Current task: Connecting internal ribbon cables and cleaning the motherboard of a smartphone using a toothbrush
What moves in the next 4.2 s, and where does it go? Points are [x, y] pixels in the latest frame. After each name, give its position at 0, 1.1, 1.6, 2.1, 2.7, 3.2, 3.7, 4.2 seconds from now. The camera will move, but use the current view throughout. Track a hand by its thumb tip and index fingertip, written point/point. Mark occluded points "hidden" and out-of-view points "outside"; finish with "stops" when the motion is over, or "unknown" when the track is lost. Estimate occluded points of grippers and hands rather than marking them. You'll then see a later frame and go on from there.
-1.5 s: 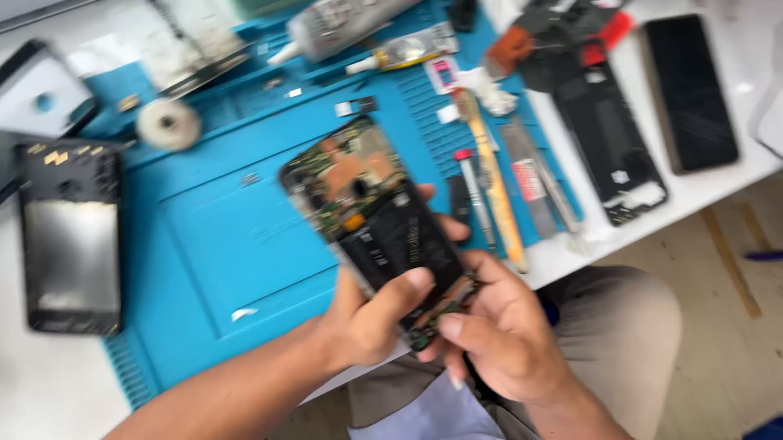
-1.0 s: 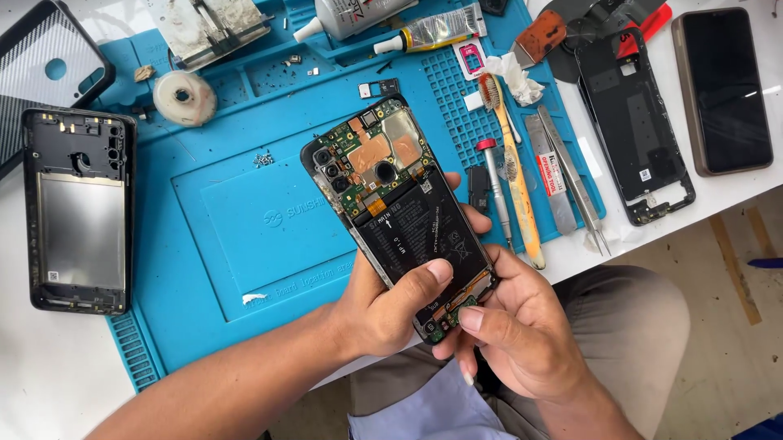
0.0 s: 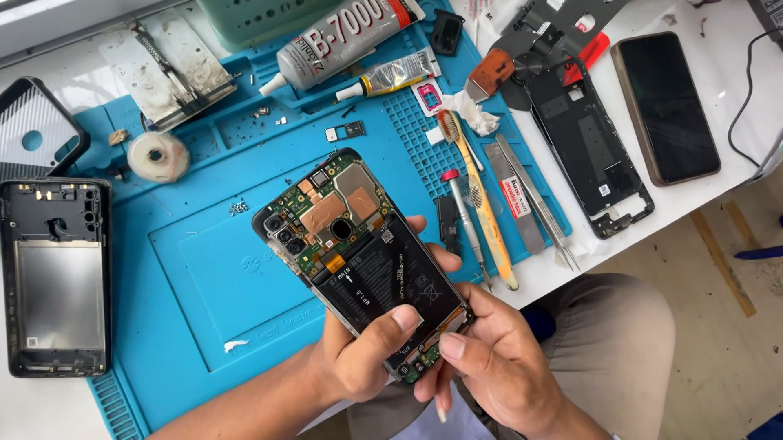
opened smartphone with exposed motherboard and battery: [363, 264] [404, 284] [403, 276] [420, 288] [434, 302] [438, 303] [427, 288] [423, 282]
black ribbon cable with orange connectors: [365, 298] [394, 320] [387, 298] [403, 309] [415, 327] [416, 326] [408, 306] [404, 298]
left hand: [404, 308]/[418, 226] [430, 341]/[477, 264] [418, 330]/[470, 256] [429, 344]/[479, 270] [433, 363]/[487, 321] [435, 363]/[489, 314] [428, 344]/[450, 313] [428, 338]/[469, 307]
right hand: [446, 339]/[420, 304] [478, 296]/[474, 314] [475, 322]/[463, 308] [513, 279]/[513, 249] [493, 287]/[478, 272] [486, 291]/[478, 274] [483, 321]/[478, 253] [479, 339]/[471, 248]

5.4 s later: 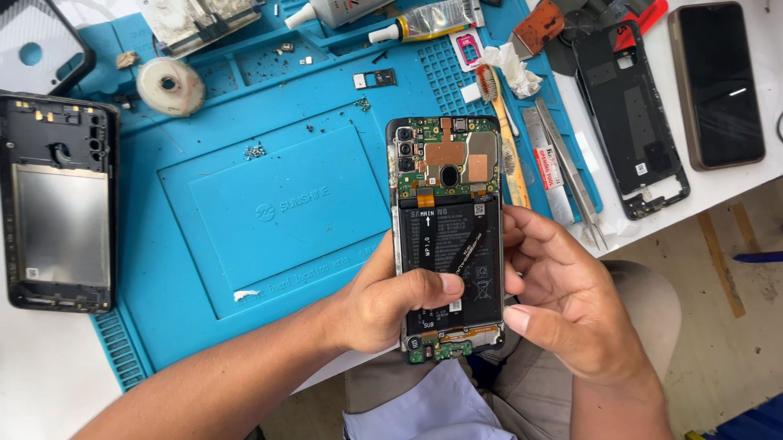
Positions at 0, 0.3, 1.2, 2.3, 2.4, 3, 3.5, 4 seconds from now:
opened smartphone with exposed motherboard and battery: [448, 237] [435, 226] [435, 225] [466, 257] [468, 257] [481, 269] stops
black ribbon cable with orange connectors: [427, 249] [416, 233] [425, 245] [448, 274] [450, 274] [462, 288] stops
left hand: [454, 291]/[503, 269] [445, 272]/[499, 209] [458, 279]/[491, 199] [464, 319]/[508, 292] [465, 318]/[510, 293] [470, 328]/[516, 306] [469, 330]/[516, 307] [471, 328]/[511, 315]
right hand: [515, 312]/[498, 211] [518, 307]/[493, 225] [556, 324]/[557, 279] [551, 272]/[575, 206] [546, 269]/[574, 199] [569, 252]/[571, 158] [565, 254]/[548, 208] [555, 246]/[559, 235]

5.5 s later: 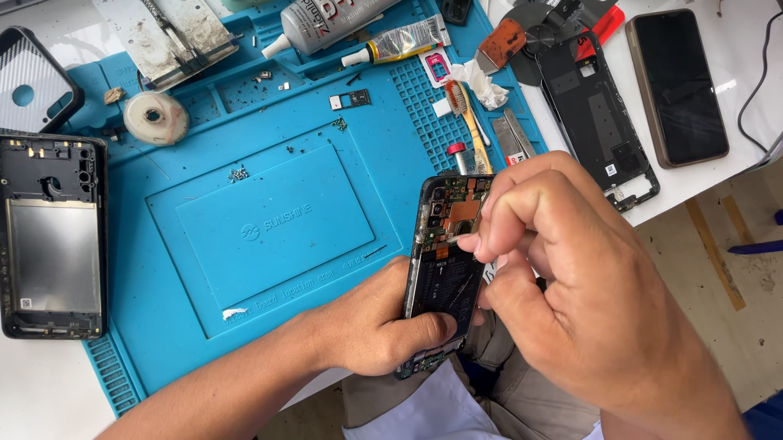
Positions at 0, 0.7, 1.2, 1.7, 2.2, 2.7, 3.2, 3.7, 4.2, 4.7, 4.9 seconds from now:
left hand: [443, 329]/[474, 321] [442, 330]/[483, 310] [441, 331]/[483, 311] [442, 331]/[483, 311] [441, 333]/[482, 310] [440, 327]/[483, 303] [439, 331]/[481, 309] stops
right hand: [508, 249]/[497, 250] [515, 245]/[499, 230] [512, 232]/[497, 220] [514, 237]/[497, 225] [517, 241]/[491, 229] [510, 236]/[496, 224] [518, 249]/[526, 248] [515, 252]/[520, 252] [511, 258]/[513, 258] [526, 261]/[535, 261] [522, 261]/[543, 256]

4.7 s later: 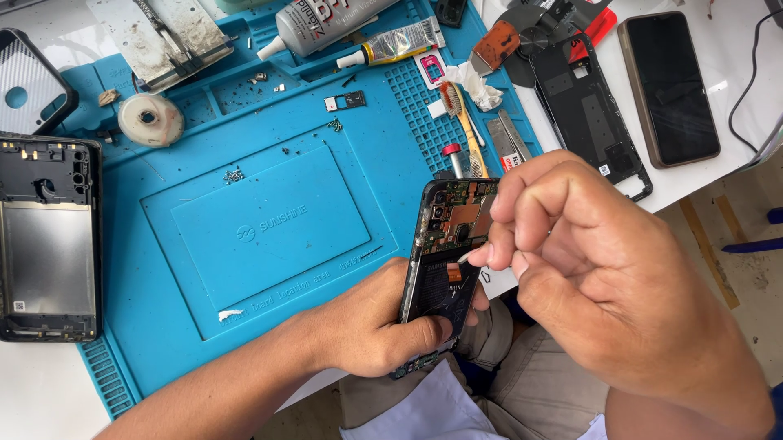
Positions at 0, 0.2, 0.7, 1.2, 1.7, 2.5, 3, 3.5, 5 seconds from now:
opened smartphone with exposed motherboard and battery: [447, 276] [448, 272] [417, 244] [411, 240] [416, 237] [419, 240] [416, 238] [410, 231] [413, 227]
black ribbon cable with orange connectors: [437, 298] [431, 291] [404, 252] [401, 245] [404, 235] [409, 242] [406, 241] [399, 231] [401, 235]
left hand: [437, 332]/[478, 313] [440, 329]/[480, 308] [432, 267]/[463, 259] [425, 246]/[456, 237] [417, 240]/[453, 226] [421, 238]/[458, 222] [419, 237]/[457, 220] [421, 233]/[456, 220] [423, 248]/[459, 218]
right hand: [524, 260]/[533, 260] [520, 260]/[541, 255] [422, 333]/[439, 340] [410, 320]/[411, 319] [430, 315]/[430, 330] [425, 326]/[424, 307] [418, 336]/[422, 311] [429, 348]/[429, 335] [430, 319]/[448, 327]

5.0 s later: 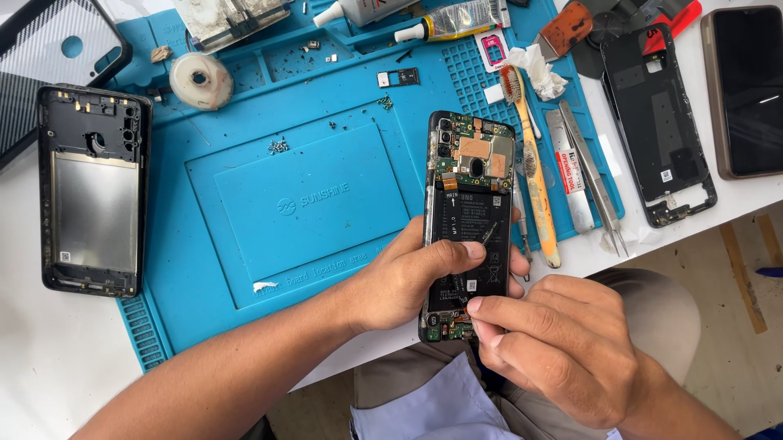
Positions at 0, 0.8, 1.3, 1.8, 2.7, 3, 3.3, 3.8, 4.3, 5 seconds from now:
opened smartphone with exposed motherboard and battery: [469, 227] [469, 229] [473, 231] [479, 235] [477, 237] [478, 237] [478, 237] [551, 226] [543, 233] [555, 235]
black ribbon cable with orange connectors: [455, 235] [454, 236] [457, 240] [459, 249] [459, 248] [460, 248] [461, 250] [532, 242] [527, 247] [540, 247]
left hand: [478, 252]/[516, 222] [478, 249]/[518, 226] [482, 256]/[523, 228] [485, 271]/[523, 240] [485, 268]/[523, 240] [488, 268]/[523, 242] [489, 266]/[522, 240] outside/[758, 173] [684, 260]/[674, 196] [712, 254]/[688, 191]
right hand: [480, 327]/[502, 339] [485, 329]/[503, 322] [482, 324]/[495, 329] [474, 333]/[492, 338] [477, 337]/[491, 333] [488, 343]/[492, 333] [504, 355]/[496, 332] [537, 324]/[509, 306] [545, 329]/[516, 310] [553, 333]/[520, 315]

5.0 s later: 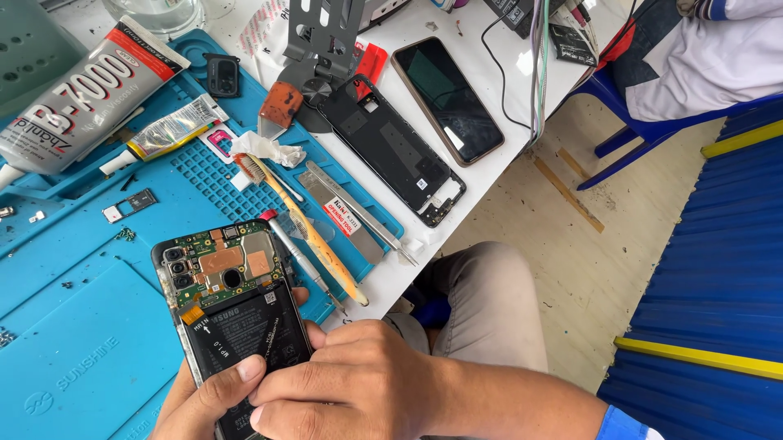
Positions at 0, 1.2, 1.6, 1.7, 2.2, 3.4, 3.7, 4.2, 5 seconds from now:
opened smartphone with exposed motherboard and battery: [241, 335] [245, 332] [246, 332] [244, 332] [240, 329] [216, 307] stops
black ribbon cable with orange connectors: [226, 356] [226, 351] [228, 351] [227, 351] [223, 347] [205, 331] stops
left hand: [329, 309]/[357, 231] [295, 322]/[329, 254] [254, 357]/[292, 292] [252, 358]/[291, 293] [258, 343]/[297, 282] [218, 337]/[273, 275] [211, 342]/[271, 287] [216, 340]/[273, 284] [221, 342]/[276, 280]
right hand: [293, 418]/[273, 409] [295, 410]/[276, 406] [286, 414]/[266, 409] [284, 414]/[265, 410] [292, 399]/[273, 394] [259, 374]/[254, 357] [263, 375]/[256, 360] [261, 377]/[256, 360] [265, 381]/[259, 367]

